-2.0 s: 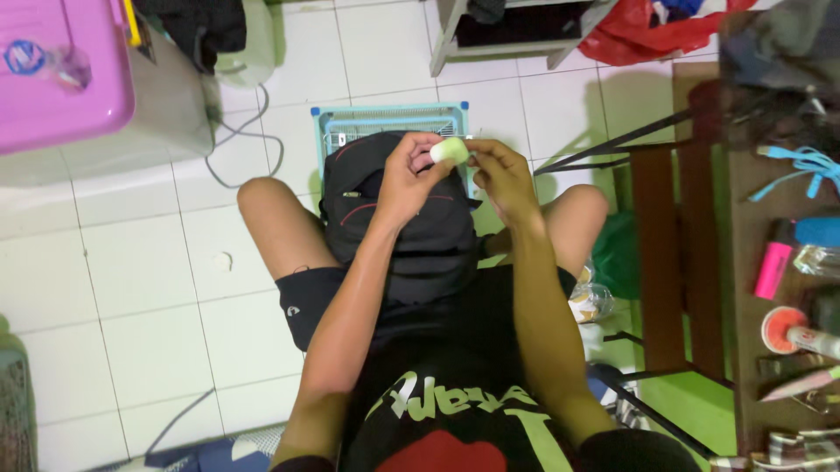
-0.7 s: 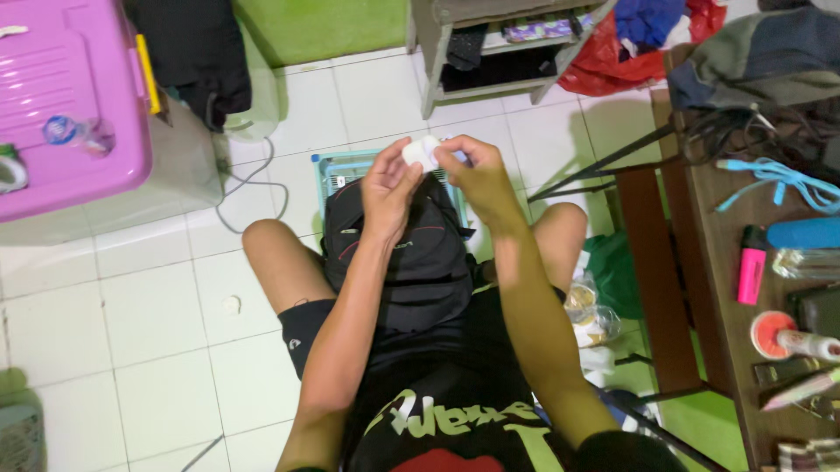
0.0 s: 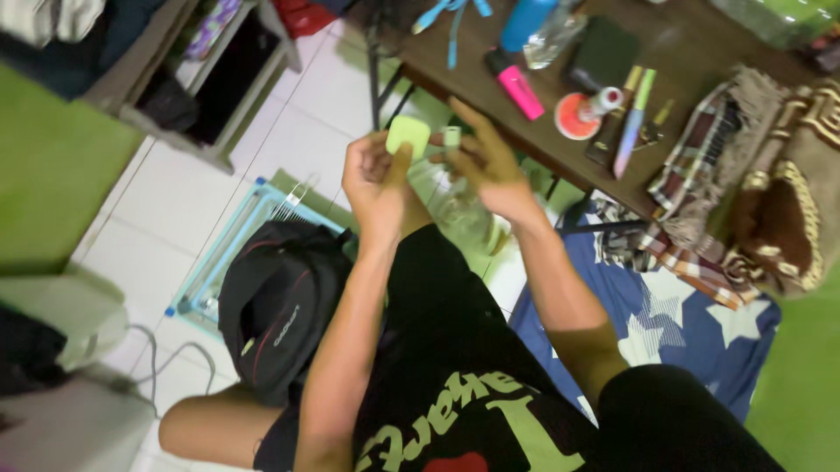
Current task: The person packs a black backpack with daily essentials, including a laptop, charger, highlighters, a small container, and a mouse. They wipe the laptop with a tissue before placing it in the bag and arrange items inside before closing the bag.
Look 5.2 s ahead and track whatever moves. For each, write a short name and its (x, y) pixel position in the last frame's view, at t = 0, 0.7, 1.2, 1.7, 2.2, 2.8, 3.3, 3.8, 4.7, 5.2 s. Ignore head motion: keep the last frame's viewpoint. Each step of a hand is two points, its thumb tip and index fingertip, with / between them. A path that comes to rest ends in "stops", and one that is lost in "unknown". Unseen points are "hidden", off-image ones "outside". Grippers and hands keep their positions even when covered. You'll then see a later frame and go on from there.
white earbud case: (407, 136) (464, 54) (480, 68) stops
small white USB stick: (451, 138) (549, 146) (459, 106) (237, 194) (217, 200) (232, 185) (443, 7) (510, 31) (510, 24) hidden
black Lenovo backpack: (282, 312) (282, 312) (282, 312) (282, 312) (282, 312) (282, 312) (282, 312) (282, 312) (282, 312) (301, 321)
left hand: (405, 146)/(385, 132) (468, 63)/(454, 40) (428, 100)/(424, 87) (249, 224)/(217, 208) (243, 234)/(193, 225) (234, 233)/(214, 235) (315, 200)/(284, 190) (332, 214)/(312, 204) (269, 258)/(255, 252) (255, 299)/(233, 295)
right hand: (453, 157)/(452, 116) (544, 162)/(552, 127) (452, 126)/(460, 82) (248, 192)/(244, 161) (237, 184)/(226, 173) (238, 200)/(223, 152) (438, 33)/(446, 3) (506, 25)/(516, 11) (505, 3)/outside outside

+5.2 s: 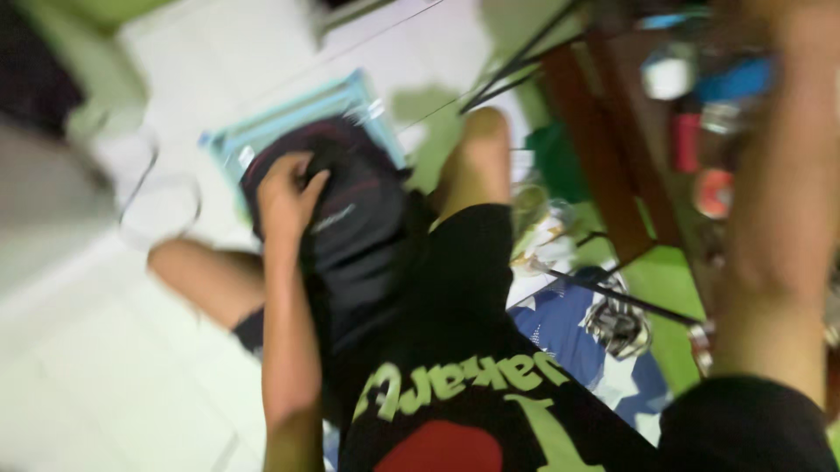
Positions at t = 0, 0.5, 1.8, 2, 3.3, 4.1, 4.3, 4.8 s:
black Lenovo backpack: (339, 223) (319, 219) (322, 222) (320, 215) (311, 211) (306, 211) (309, 208) (286, 221)
left hand: (321, 177)/(306, 160) (271, 152)/(273, 152) (264, 131)/(259, 131) (261, 129)/(255, 127) (241, 219)/(231, 227) (241, 216)/(243, 228) (237, 220)/(241, 234) (198, 208)/(214, 224)
right hand: (693, 40)/(715, 27) (312, 200)/(312, 186) (299, 186)/(311, 168) (289, 185)/(315, 182) (245, 216)/(258, 210) (289, 174)/(289, 162) (331, 153)/(338, 138) (284, 145)/(313, 167)

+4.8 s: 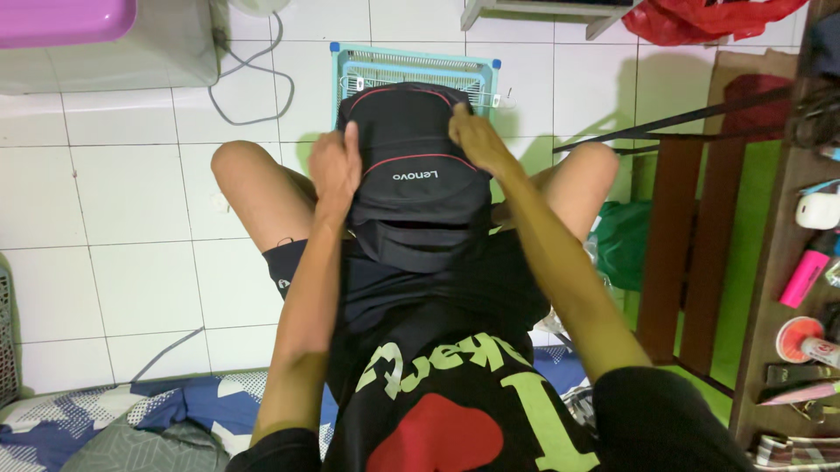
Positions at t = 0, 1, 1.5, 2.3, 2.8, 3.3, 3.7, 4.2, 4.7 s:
black Lenovo backpack: (413, 176) (419, 174) (410, 163) (412, 147) (425, 152) (408, 140) (409, 147) (421, 153) (431, 144)
left hand: (351, 127)/(346, 148) (430, 172)/(428, 155) (408, 110)/(400, 104) (396, 50)/(389, 57) (393, 79)/(390, 65) (374, 25)/(367, 20) (388, 43)/(376, 38) (396, 54)/(381, 53) (394, 35)/(376, 31)
right hand: (460, 106)/(464, 137) (471, 126)/(459, 109) (464, 107)/(462, 107) (402, 73)/(414, 77) (342, 108)/(347, 85) (385, 155)/(385, 120) (416, 112)/(420, 113) (420, 179)/(408, 111) (455, 98)/(417, 75)

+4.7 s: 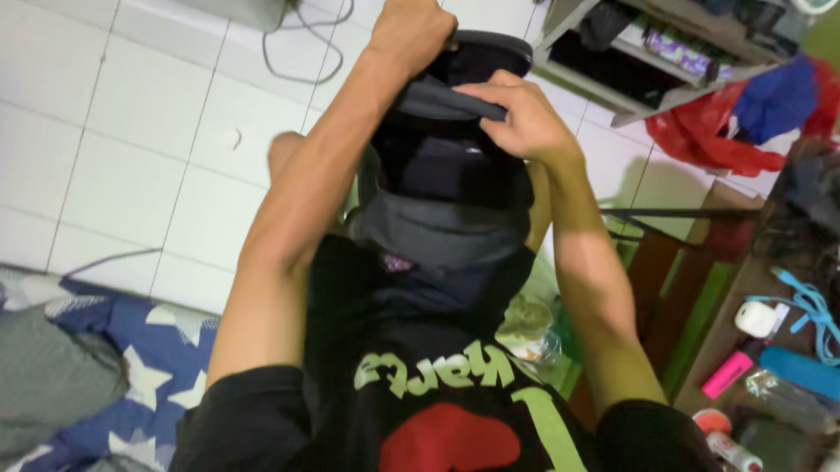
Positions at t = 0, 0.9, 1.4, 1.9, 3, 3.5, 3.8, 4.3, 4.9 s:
black Lenovo backpack: (446, 157) (420, 155) (330, 171) (329, 151) (344, 98) (327, 124) (329, 128) (329, 126) (333, 143)
left hand: (451, 42)/(436, 30) (430, 30)/(430, 26) (306, 77)/(294, 69) (280, 104)/(256, 93) (297, 37)/(281, 27) (256, 80)/(252, 79) (243, 76)/(239, 78) (256, 90)/(242, 81) (337, 204)/(338, 176)
right hand: (488, 126)/(462, 89) (460, 139)/(435, 110) (352, 174)/(316, 147) (323, 50)/(324, 40) outside (300, 36)/(283, 22) (300, 16)/outside outside outside

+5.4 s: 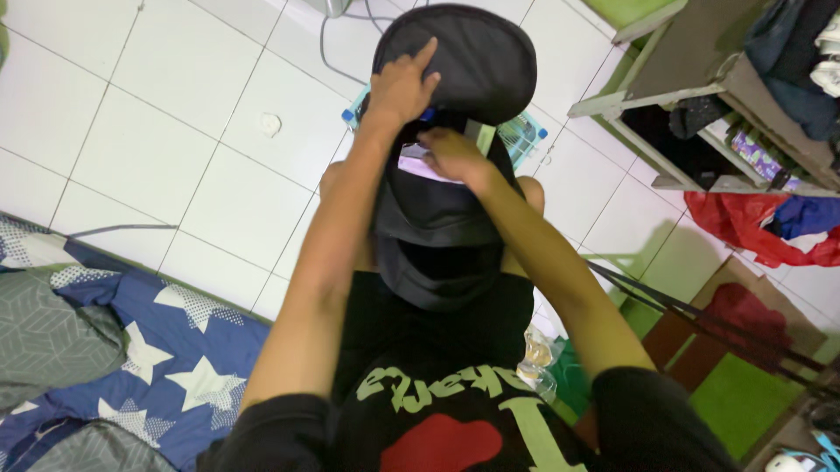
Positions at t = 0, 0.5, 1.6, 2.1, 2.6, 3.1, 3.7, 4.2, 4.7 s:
black Lenovo backpack: (444, 177) (436, 208) (449, 164) stops
mirrored aviator sunglasses: (417, 134) hidden (513, 98) (519, 142) (743, 263) outside outside stops
left hand: (436, 82)/(434, 46) (445, 119)/(423, 106) (455, 121)/(462, 102) (456, 112)/(461, 98) (636, 187)/(639, 177) (734, 434)/(753, 409) (711, 448)/(741, 422) (723, 454)/(745, 423) (701, 444)/(746, 416)
right hand: (424, 160)/(422, 138) (436, 161)/(435, 130) (503, 118)/(517, 96) (501, 154)/(535, 109) (671, 262)/(706, 239) outside outside outside outside

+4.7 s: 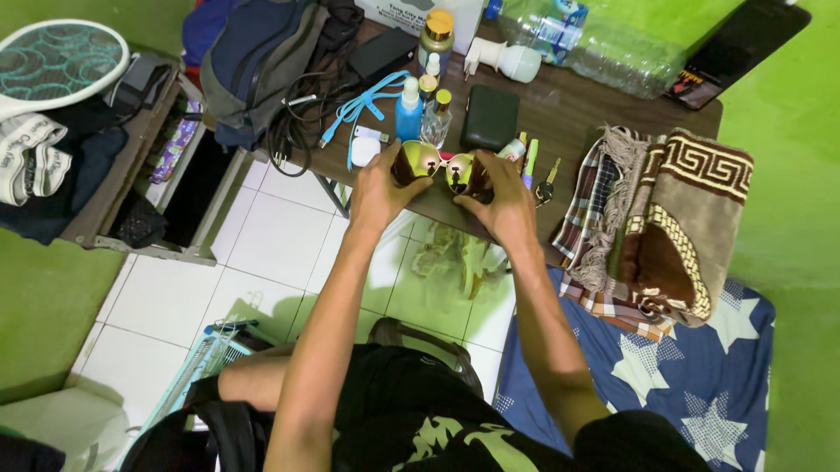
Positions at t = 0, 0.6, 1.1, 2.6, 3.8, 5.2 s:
black Lenovo backpack: (197, 437) (197, 437) (197, 437) (197, 437) outside (211, 471)
mirrored aviator sunglasses: (444, 167) (442, 172) (566, 101) hidden hidden (565, 93)
small white box: hidden hidden hidden hidden (205, 423) (502, 142)
left hand: (429, 183)/(395, 139) (427, 188)/(400, 141) (503, 185)/(494, 134) (185, 417)/(169, 412) (212, 471)/outside (422, 219)/(410, 179)
right hand: (457, 203)/(478, 153) (457, 209)/(481, 161) (574, 139)/(604, 101) (201, 412)/(178, 399) (232, 425)/(205, 423) (502, 172)/(513, 145)

